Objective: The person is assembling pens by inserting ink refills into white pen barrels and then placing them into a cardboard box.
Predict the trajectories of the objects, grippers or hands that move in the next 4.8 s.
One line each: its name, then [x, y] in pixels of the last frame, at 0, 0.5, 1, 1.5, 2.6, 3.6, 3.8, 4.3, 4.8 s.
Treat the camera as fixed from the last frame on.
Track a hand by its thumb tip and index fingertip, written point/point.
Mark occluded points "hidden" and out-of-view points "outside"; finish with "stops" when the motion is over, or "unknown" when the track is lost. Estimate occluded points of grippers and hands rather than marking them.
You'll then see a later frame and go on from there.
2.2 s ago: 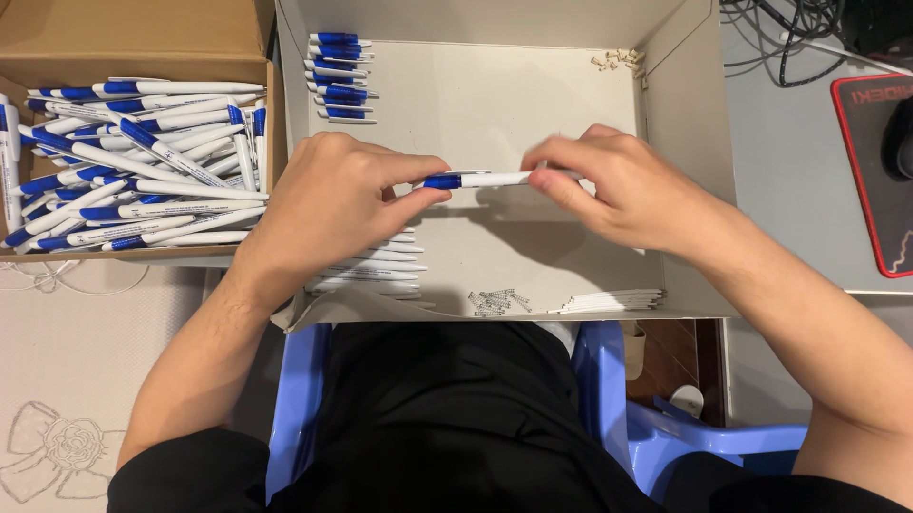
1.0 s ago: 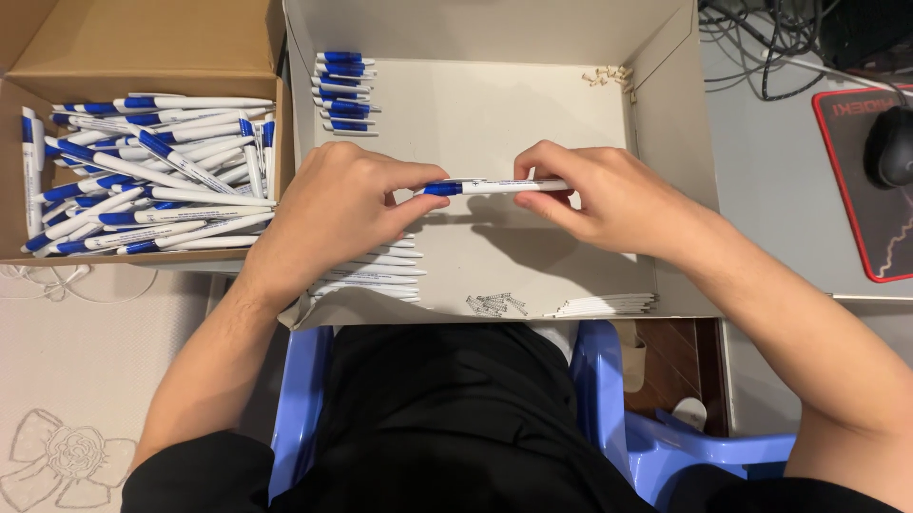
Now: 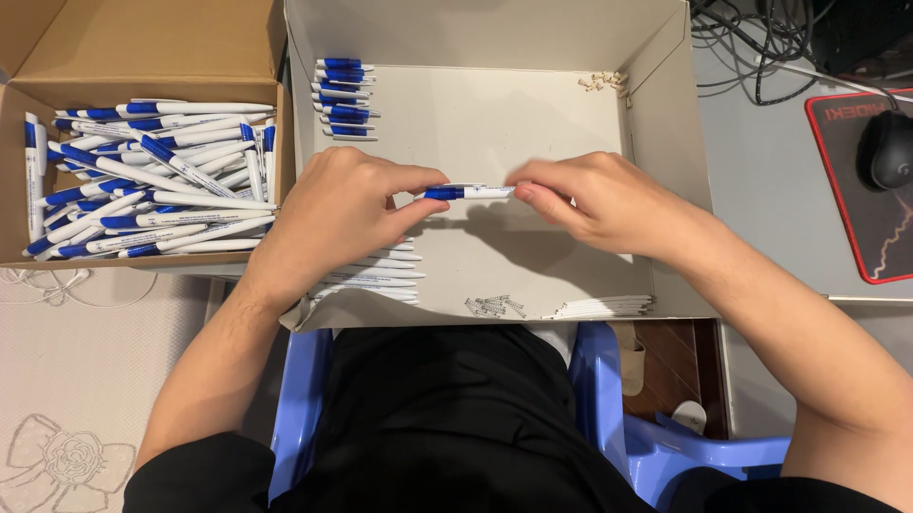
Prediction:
white pen barrel: [505, 191] [512, 189] [529, 172] [532, 168] [530, 179] [532, 168] [533, 170] [552, 181] [523, 179]
blue pen top with clip: [444, 192] [448, 188] [434, 163] [430, 163] [362, 68] [342, 60] stops
small beige plunger piece: hidden hidden [474, 168] [479, 155] [474, 171] [482, 156] [464, 138] [502, 148] [537, 157]
left hand: [434, 206]/[453, 181] [437, 200]/[456, 180] [431, 175]/[448, 153] [417, 173]/[432, 151] [296, 57]/[325, 73] [477, 156]/[476, 157] [463, 144]/[466, 136] [529, 166]/[530, 170] [511, 185]/[508, 177]
right hand: [525, 190]/[526, 202] [528, 186]/[518, 189] [531, 179]/[524, 171] [533, 179]/[528, 168] [530, 190]/[531, 182] [532, 179]/[535, 168] [531, 180]/[535, 173] [528, 184]/[529, 158] [542, 167]/[543, 166]

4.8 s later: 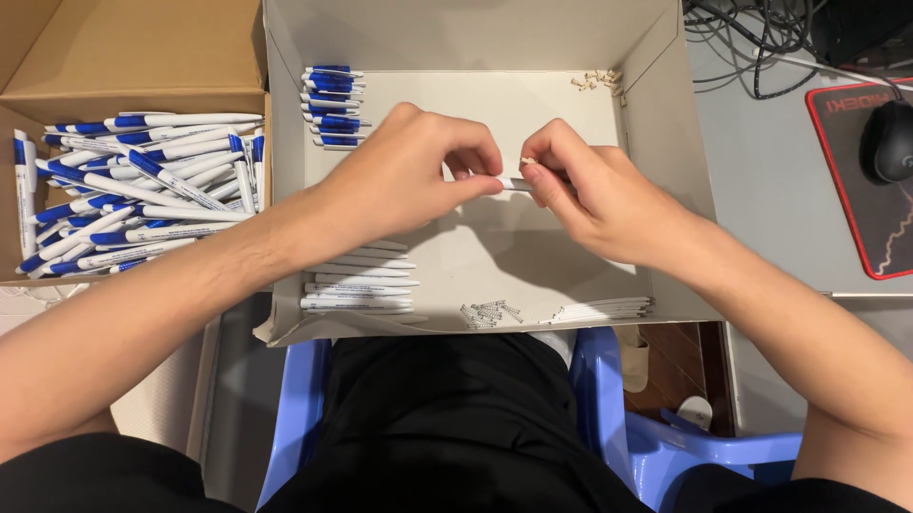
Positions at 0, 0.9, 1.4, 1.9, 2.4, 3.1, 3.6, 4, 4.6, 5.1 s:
white pen barrel: [514, 184] [463, 168] [481, 146] [500, 126] [525, 115] [506, 120] [337, 213] [343, 231] [355, 226] [355, 226]
small beige plunger piece: [528, 161] [587, 74] hidden hidden hidden hidden hidden hidden hidden hidden
white ink refill: hidden hidden hidden [424, 170] [435, 171] [359, 124] [330, 108] [344, 119] [412, 160] [412, 176]
small metal spring: hidden hidden hidden hidden hidden [379, 85] [349, 69] [371, 83] [459, 147] hidden
left hand: [501, 190]/[497, 182] [428, 177]/[419, 177] [430, 178]/[431, 172] [426, 185]/[427, 179] [422, 193]/[430, 198] [352, 153]/[357, 156] [325, 143]/[331, 146] [331, 148]/[339, 153] [384, 173]/[379, 181] [373, 174]/[359, 190]
right hand: [533, 171]/[534, 170] [615, 70]/[632, 76] [506, 151]/[498, 140] [534, 129]/[525, 117] [561, 111]/[550, 103] [530, 110]/[520, 112] [353, 204]/[352, 216] [368, 240]/[361, 232] [463, 149]/[463, 152] [499, 260]/[491, 264]

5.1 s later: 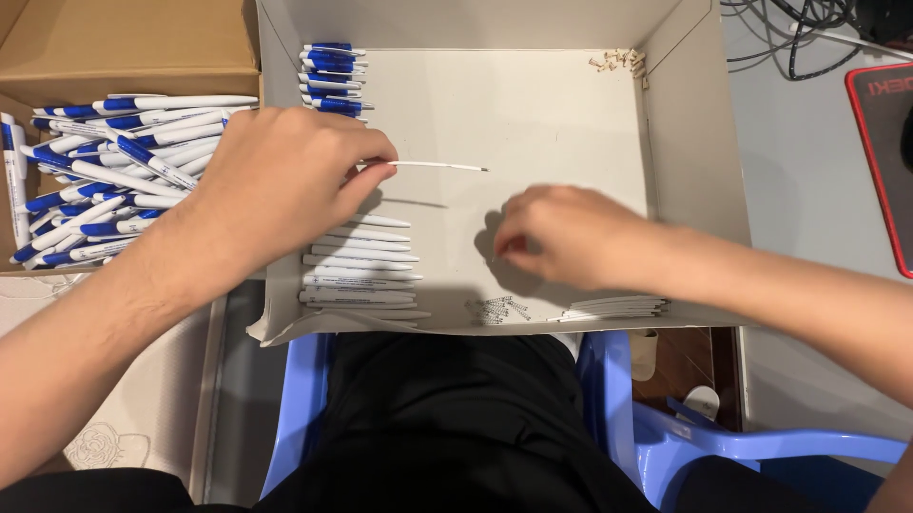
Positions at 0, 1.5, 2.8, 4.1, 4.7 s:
white ink refill: [421, 164] [590, 268] hidden hidden hidden
left hand: [380, 162]/[365, 178] [172, 125]/[159, 106] unknown
right hand: [512, 254]/[502, 258] [615, 255]/[634, 264] [644, 121]/[601, 98] [532, 159]/[524, 163] [527, 161]/[527, 178]

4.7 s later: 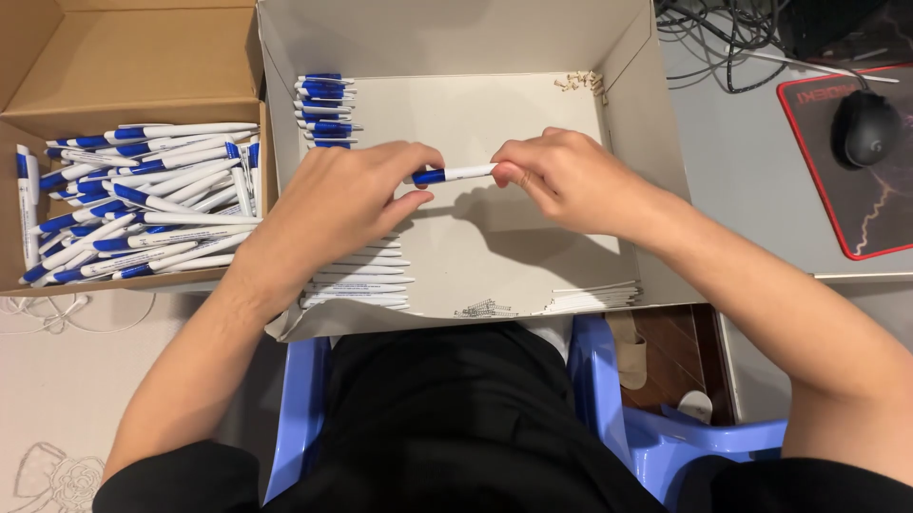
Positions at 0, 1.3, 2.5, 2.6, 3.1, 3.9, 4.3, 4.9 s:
white pen barrel: [479, 171] [485, 186] [493, 179] [485, 182] [486, 183] [502, 184] stops
blue pen top with clip: [429, 177] [441, 189] [436, 186] [438, 187] stops
left hand: [428, 195]/[434, 168] [437, 205]/[424, 197] [428, 198]/[438, 182] stops
right hand: [500, 169]/[502, 186] [502, 180]/[514, 202] [505, 178]/[502, 184] [505, 171]/[508, 194] [503, 174]/[503, 193] [501, 190]/[501, 189] [501, 193]/[500, 189] [506, 195]/[499, 182]

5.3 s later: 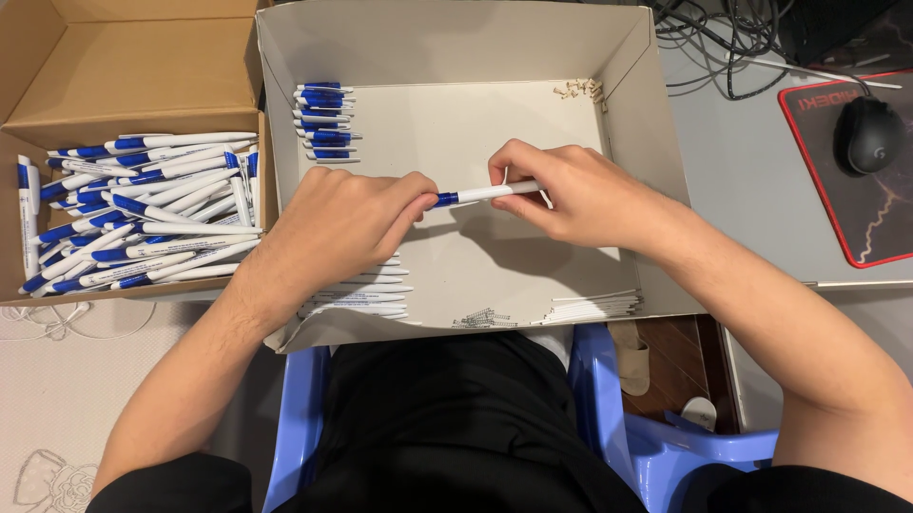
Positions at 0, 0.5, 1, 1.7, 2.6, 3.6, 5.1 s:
white pen barrel: [499, 190] [499, 191] [500, 186] [502, 177] [514, 169] [535, 206] hidden
blue pen top with clip: [445, 200] [439, 196] [439, 196] [439, 183] [425, 183] [478, 170] [329, 78]
left hand: [424, 198]/[420, 205] [429, 204]/[423, 203] [428, 203]/[436, 192] [417, 186]/[422, 196] [413, 192]/[423, 176] [463, 163]/[471, 156] [276, 74]/[292, 79]
right hand: [503, 200]/[498, 185] [503, 201]/[497, 187] [501, 200]/[495, 190] [504, 189]/[495, 180] [498, 176]/[507, 189] [499, 158]/[467, 215] [548, 87]/[580, 118]

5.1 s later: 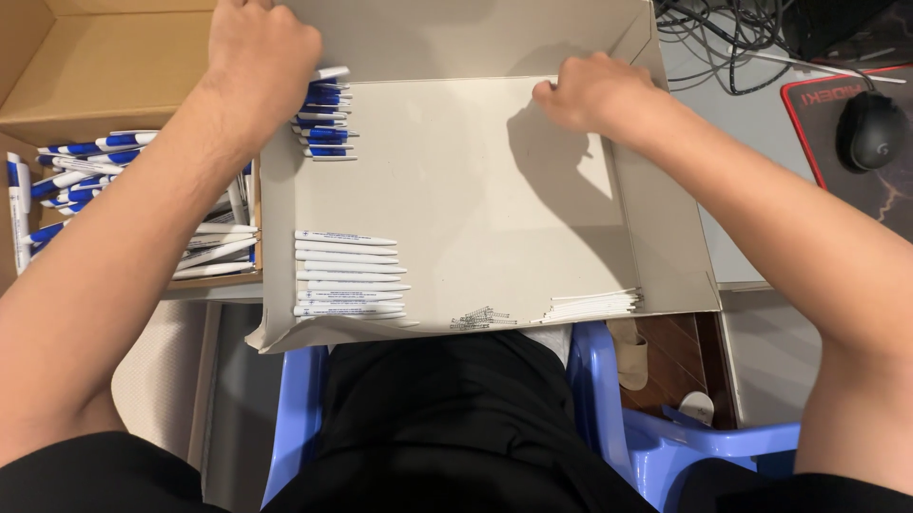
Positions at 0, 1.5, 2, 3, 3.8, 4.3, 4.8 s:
white pen barrel: hidden [518, 172] [514, 181] [508, 172] [509, 182] [554, 175] [546, 172]
blue pen top with clip: [325, 74] [370, 93] [372, 95] [308, 86] stops
white ink refill: hidden hidden hidden hidden [467, 187] [443, 189] [434, 184]
left hand: [271, 70]/[288, 75] [347, 84]/[342, 91] [336, 69]/[340, 88] [433, 180]/[447, 151] [439, 198]/[441, 212] [378, 204]/[373, 219] [360, 191]/[358, 204]
right hand: [548, 83]/[580, 115] [502, 174]/[513, 187] [500, 185]/[514, 194] [494, 181]/[513, 181] [491, 200]/[508, 188] [522, 196]/[523, 184] [522, 190]/[518, 198]

